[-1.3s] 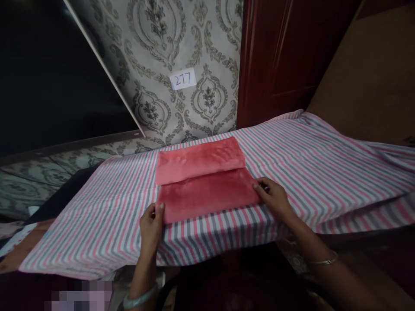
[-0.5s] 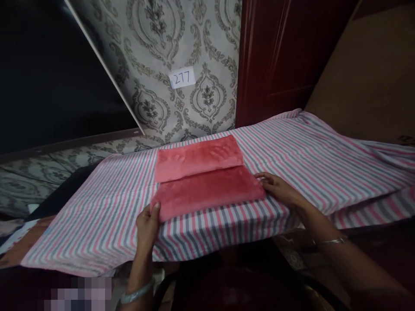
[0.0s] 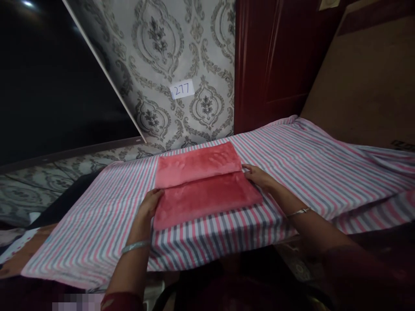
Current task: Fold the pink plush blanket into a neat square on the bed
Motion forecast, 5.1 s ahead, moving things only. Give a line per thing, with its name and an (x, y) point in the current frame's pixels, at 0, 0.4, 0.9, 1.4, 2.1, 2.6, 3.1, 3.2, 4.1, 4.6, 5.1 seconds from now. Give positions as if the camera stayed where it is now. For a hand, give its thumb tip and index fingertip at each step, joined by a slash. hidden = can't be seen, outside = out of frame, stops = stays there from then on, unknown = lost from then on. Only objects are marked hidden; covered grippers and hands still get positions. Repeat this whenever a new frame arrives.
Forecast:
left hand: (167, 192)/(167, 188) (169, 186)/(168, 181) (168, 192)/(165, 186) (163, 214)/(164, 213) (164, 210)/(162, 219) (163, 199)/(162, 194) (168, 167)/(161, 160) (166, 168)/(159, 159) (163, 221)/(161, 203) (160, 226)/(162, 210) (150, 224)/(153, 217)
right hand: (240, 177)/(235, 167) (228, 171)/(227, 158) (239, 176)/(237, 166) (253, 194)/(247, 181) (250, 189)/(250, 188) (245, 183)/(244, 176) (227, 160)/(230, 149) (228, 159)/(232, 146) (245, 198)/(240, 178) (254, 191)/(251, 185) (252, 184)/(251, 175)

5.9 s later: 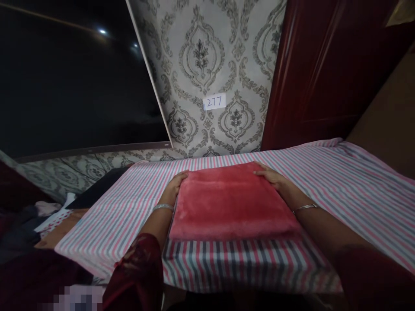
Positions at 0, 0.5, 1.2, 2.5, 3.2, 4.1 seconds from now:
left hand: (190, 173)/(188, 169) (190, 171)/(185, 167) (186, 208)/(181, 200) (183, 222)/(182, 220) (182, 213)/(177, 224) (219, 193)/(209, 179)
right hand: (252, 170)/(250, 160) (259, 172)/(260, 163) (288, 207)/(283, 200) (288, 223)/(290, 224) (287, 217)/(294, 227) (231, 191)/(233, 179)

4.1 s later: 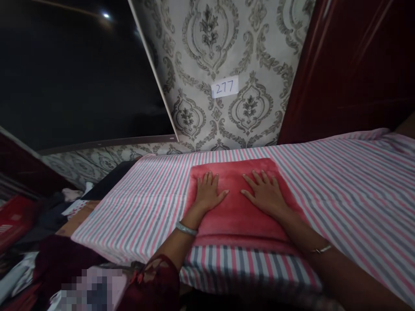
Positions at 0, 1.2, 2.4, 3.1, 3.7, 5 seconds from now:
left hand: (227, 191)/(217, 175) (212, 176)/(213, 167) (248, 198)/(245, 180) (232, 207)/(227, 188) (220, 210)/(214, 191) (190, 237)/(198, 217)
right hand: (241, 189)/(244, 176) (206, 214)/(199, 201) (251, 174)/(251, 164) (257, 206)/(257, 188) (238, 229)/(234, 205) (305, 244)/(289, 214)

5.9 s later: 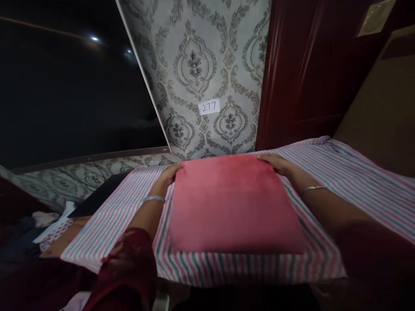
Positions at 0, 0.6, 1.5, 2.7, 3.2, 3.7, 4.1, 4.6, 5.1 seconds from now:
pink plush blanket: (228, 200) (230, 208) (230, 208) (226, 207) (227, 212) (225, 210) (229, 205) stops
left hand: (188, 164)/(185, 165) (212, 182)/(206, 175) (206, 181)/(202, 176) (191, 173)/(187, 179) (191, 173)/(187, 172) (188, 174)/(186, 181) (189, 206)/(185, 213) (184, 213)/(182, 222) (181, 235)/(181, 239)
right hand: (259, 156)/(259, 159) (225, 184)/(223, 176) (247, 176)/(246, 170) (253, 177)/(254, 176) unknown

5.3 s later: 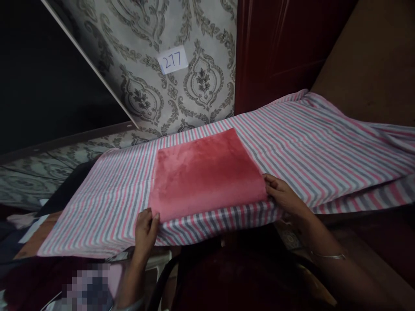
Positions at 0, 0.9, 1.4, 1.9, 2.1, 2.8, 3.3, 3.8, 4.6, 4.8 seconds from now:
left hand: (155, 213)/(156, 217) (153, 190)/(155, 196) (160, 208)/(159, 205) (152, 206)/(152, 203) (169, 192)/(160, 177) (186, 184)/(178, 173) (189, 157)/(183, 149) (188, 157)/(182, 150) (178, 156)/(169, 151) (199, 176)/(193, 161)
right hand: (257, 186)/(257, 184) (252, 180)/(253, 179) (253, 190)/(254, 188) (260, 184)/(260, 174) (241, 174)/(239, 158) (215, 176)/(214, 164) (204, 154)/(204, 145) (208, 152)/(209, 145) (215, 153)/(215, 146) (209, 178)/(207, 165)

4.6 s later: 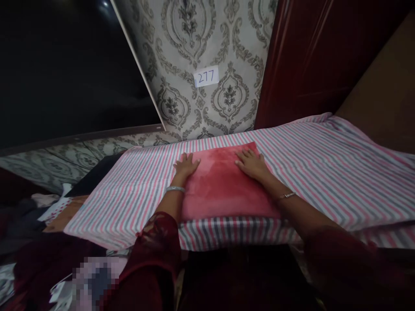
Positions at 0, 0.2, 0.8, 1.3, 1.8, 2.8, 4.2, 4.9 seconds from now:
pink plush blanket: (226, 181) (226, 181) (226, 181) (225, 181) (224, 180) (218, 169) (221, 185) (218, 177)
left hand: (200, 159)/(191, 154) (220, 180)/(214, 166) (218, 189)/(211, 175) (179, 197)/(175, 188) (182, 175)/(187, 176) (180, 175)/(184, 171) unknown
right hand: (236, 161)/(236, 154) (229, 183)/(227, 171) (234, 192)/(232, 179) (273, 198)/(272, 181) (266, 173)/(260, 172) unknown

